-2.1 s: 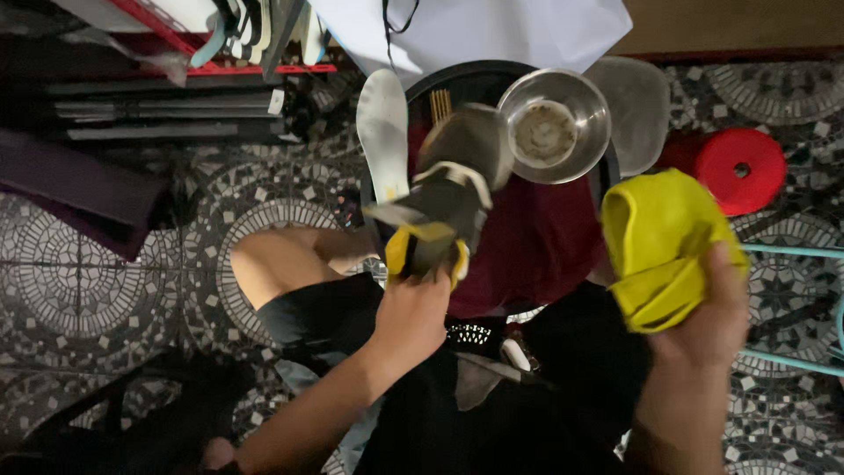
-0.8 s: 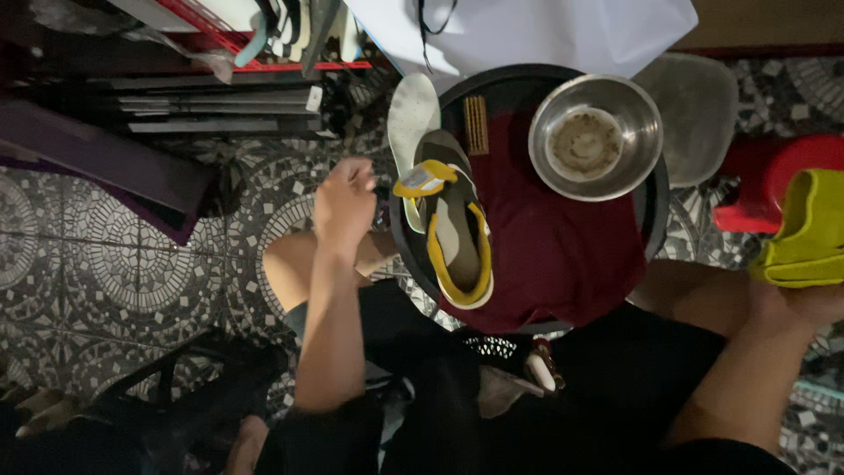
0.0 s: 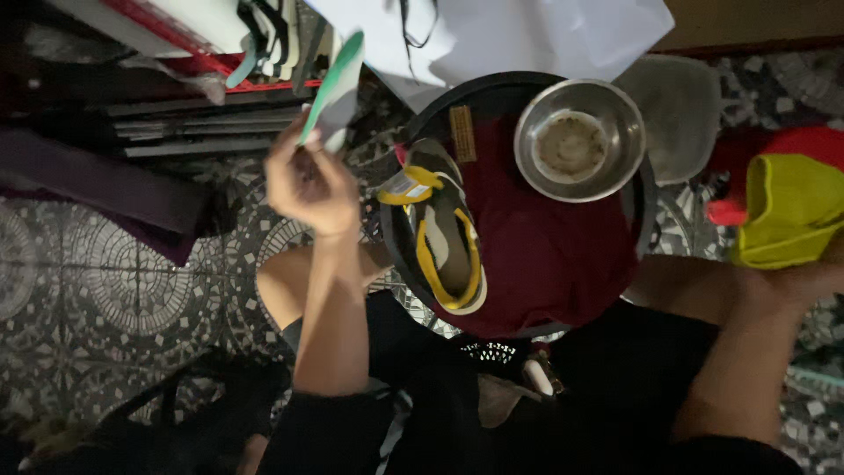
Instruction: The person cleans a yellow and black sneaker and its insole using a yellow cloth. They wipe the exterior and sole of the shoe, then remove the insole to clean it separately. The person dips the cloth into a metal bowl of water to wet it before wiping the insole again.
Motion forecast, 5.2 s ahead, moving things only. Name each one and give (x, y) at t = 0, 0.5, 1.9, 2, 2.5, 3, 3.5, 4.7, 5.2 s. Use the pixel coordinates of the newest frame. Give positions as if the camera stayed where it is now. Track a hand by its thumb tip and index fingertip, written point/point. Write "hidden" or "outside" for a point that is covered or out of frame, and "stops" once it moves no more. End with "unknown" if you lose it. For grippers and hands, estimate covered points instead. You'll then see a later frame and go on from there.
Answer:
yellow and black sneaker: (442, 228) (442, 228) (403, 175) (402, 153) (417, 137) stops
light grey insole: (335, 99) (579, 235) (554, 269) (554, 269) (554, 269) (552, 265) (536, 250) stops
yellow cloth: (791, 214) (783, 201) (772, 203) (775, 200) (781, 205) (785, 204) (785, 206) (488, 209) (488, 209)
maroon towel: (543, 243) (543, 243) (543, 243) (543, 243) (543, 243) (543, 243) (543, 243) (516, 285) (521, 288)
left hand: (309, 139)/(302, 130) (538, 218)/(536, 207) (453, 260)/(419, 266) (446, 241)/(413, 242) (447, 226)/(410, 184) (513, 298)/(495, 286) (499, 280)/(491, 261) (448, 316)/(430, 315) (432, 317)/(421, 317)
right hand: outside/(832, 170) outside/(824, 171) (836, 211)/(804, 162) (835, 209)/(804, 160) outside/(814, 170) (824, 227)/(813, 178) (826, 230)/(813, 180) (618, 225)/(667, 214) (610, 283)/(643, 280)

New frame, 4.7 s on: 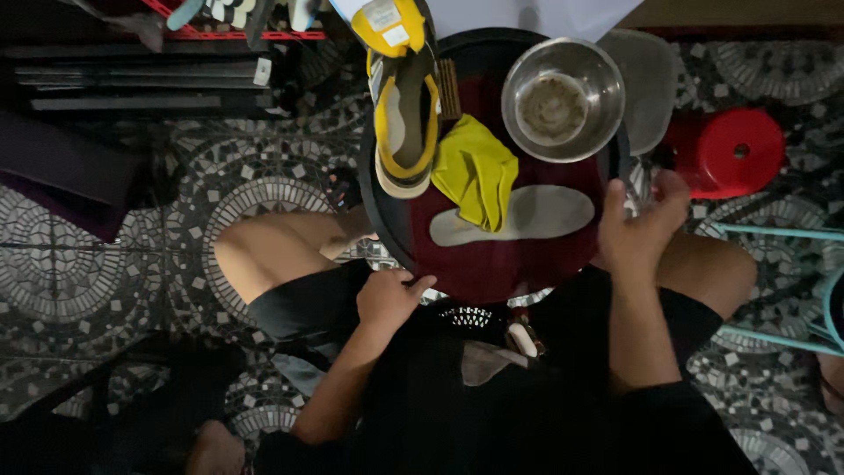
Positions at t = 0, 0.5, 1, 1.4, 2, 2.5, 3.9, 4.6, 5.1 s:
yellow and black sneaker: (402, 95) (402, 95) (403, 94) (304, 38) (286, 36) (302, 36) (398, 90) stops
yellow cloth: (475, 172) (475, 172) (475, 172) (475, 172) (475, 172) (475, 172) (477, 159) (544, 276) (693, 265)
maroon towel: (501, 251) (505, 254) (495, 250) (457, 204) (447, 203) (446, 202) (487, 178) stops
left hand: (434, 282)/(412, 284) (415, 285)/(401, 286) (435, 193)/(401, 153) (343, 130)/(300, 135) (317, 121)/(279, 128) (329, 126)/(290, 132) (513, 205)/(473, 186) (548, 250)/(541, 231) (494, 230)/(484, 208)
right hand: (604, 188)/(649, 176) (588, 248)/(615, 247) (542, 197)/(544, 183) (420, 89)/(423, 82) (391, 85)/(391, 80) (378, 57)/(381, 46) (572, 211)/(586, 192) (553, 298)/(566, 279) (760, 272)/(744, 231)

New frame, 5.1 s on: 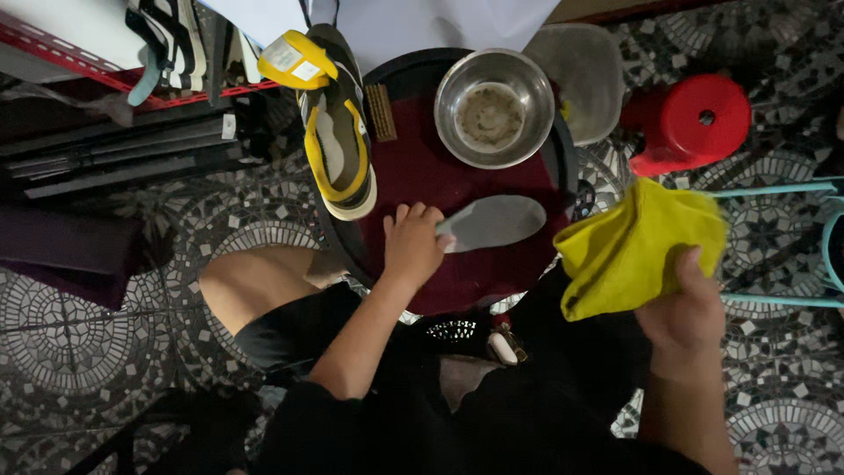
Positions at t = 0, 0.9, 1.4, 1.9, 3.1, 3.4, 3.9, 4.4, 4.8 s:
light grey insole: (475, 226) (435, 279) (434, 275) (441, 258) (440, 249) (434, 268) (441, 245) (436, 267) (432, 266)
yellow cloth: (638, 248) (454, 222) (453, 227) (473, 207) (455, 197) (451, 220) (458, 196) (458, 223) (461, 219)
left hand: (453, 242)/(440, 221) (427, 255)/(431, 240) (424, 255)/(429, 239) (421, 246)/(425, 236) (420, 249)/(426, 236) (422, 250)/(427, 241) (421, 251)/(427, 238) (426, 247)/(422, 245) (428, 243)/(423, 250)
right hand: (691, 247)/(676, 207) (446, 239)/(418, 220) (452, 241)/(425, 221) (466, 218)/(448, 192) (472, 207)/(451, 189) (441, 233)/(424, 216) (471, 208)/(449, 190) (454, 254)/(426, 218) (446, 256)/(430, 211)

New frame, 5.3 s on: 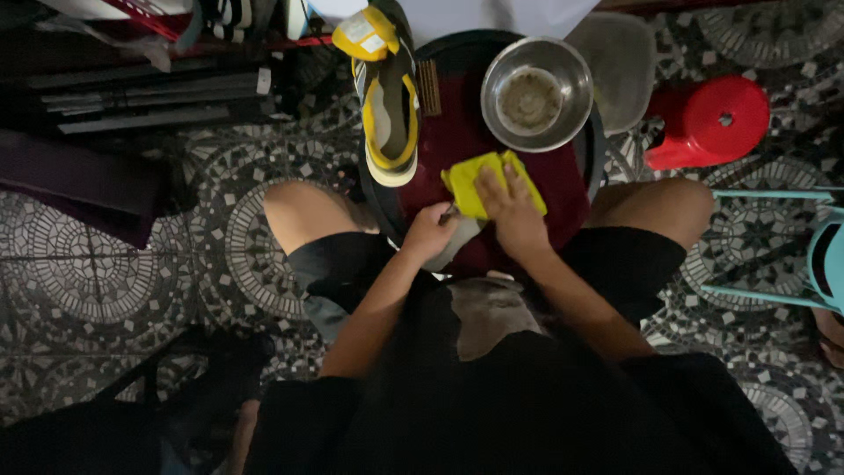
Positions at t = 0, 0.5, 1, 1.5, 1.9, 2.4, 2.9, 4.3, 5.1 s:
yellow cloth: (492, 186) (481, 193) (483, 177) (489, 170) (489, 171) (495, 181) (477, 198) (488, 170) (481, 193)
right hand: (498, 214)/(479, 181) (494, 217)/(470, 193) (501, 206)/(480, 185) (508, 197)/(491, 175) (503, 192)/(487, 171) (493, 200)/(480, 181) (478, 213)/(461, 195) (500, 192)/(485, 169) (491, 208)/(471, 187)

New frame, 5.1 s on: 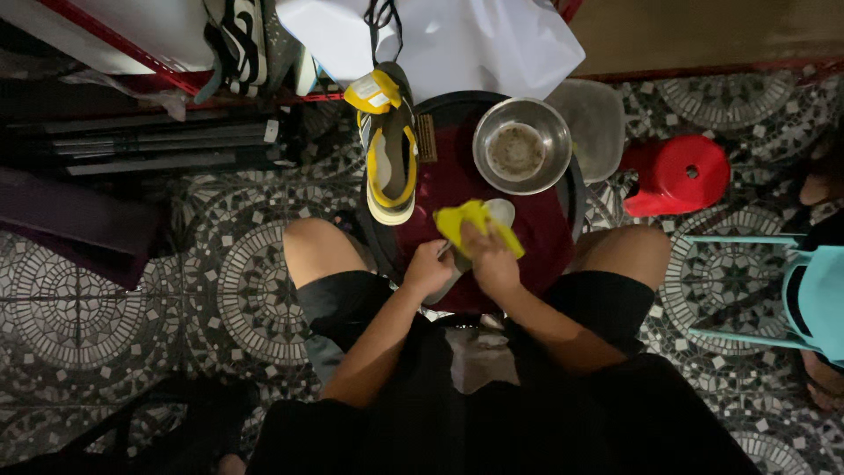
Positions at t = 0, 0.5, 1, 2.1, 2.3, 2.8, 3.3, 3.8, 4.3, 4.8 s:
light grey insole: (459, 261) (462, 257) (458, 263) (466, 252) (464, 262) (461, 260) (468, 256) (465, 257) (467, 253) (478, 237)
yellow cloth: (476, 228) (480, 221) (480, 228) (487, 210) (478, 230) (478, 223) (498, 219) (478, 223) (494, 212) (475, 262)
right hand: (485, 242)/(467, 223) (493, 242)/(472, 228) (488, 240)/(471, 224) (502, 227)/(485, 208) (486, 241)/(466, 225) (486, 236)/(471, 220) (504, 237)/(488, 218) (485, 238)/(471, 223) (504, 231)/(488, 208) (486, 277)/(468, 265)

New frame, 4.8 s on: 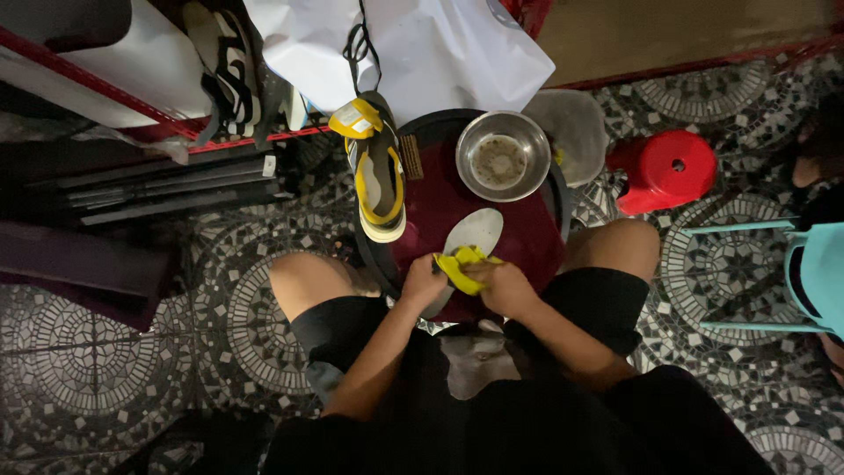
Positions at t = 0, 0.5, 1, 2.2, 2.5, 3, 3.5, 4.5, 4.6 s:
light grey insole: (468, 244) (438, 255) (457, 252) (472, 248) (457, 261) (470, 245) (474, 248) (453, 265) (461, 261)
yellow cloth: (467, 268) (551, 267) (526, 275) (449, 271) (491, 235) (466, 257) (447, 252) (472, 238) (495, 223)
left hand: (444, 267)/(446, 264) (439, 280)/(437, 260) (466, 269)/(454, 249) (431, 277)/(428, 277) (428, 273)/(428, 274) (426, 274)/(427, 277) stops
right hand: (478, 281)/(460, 271) (562, 273)/(550, 262) (530, 259)/(525, 259) (449, 286)/(440, 273) (486, 253)/(478, 226) (455, 278)/(459, 268) (448, 275)/(448, 248) (475, 265)/(471, 251) (493, 248)/(488, 225)

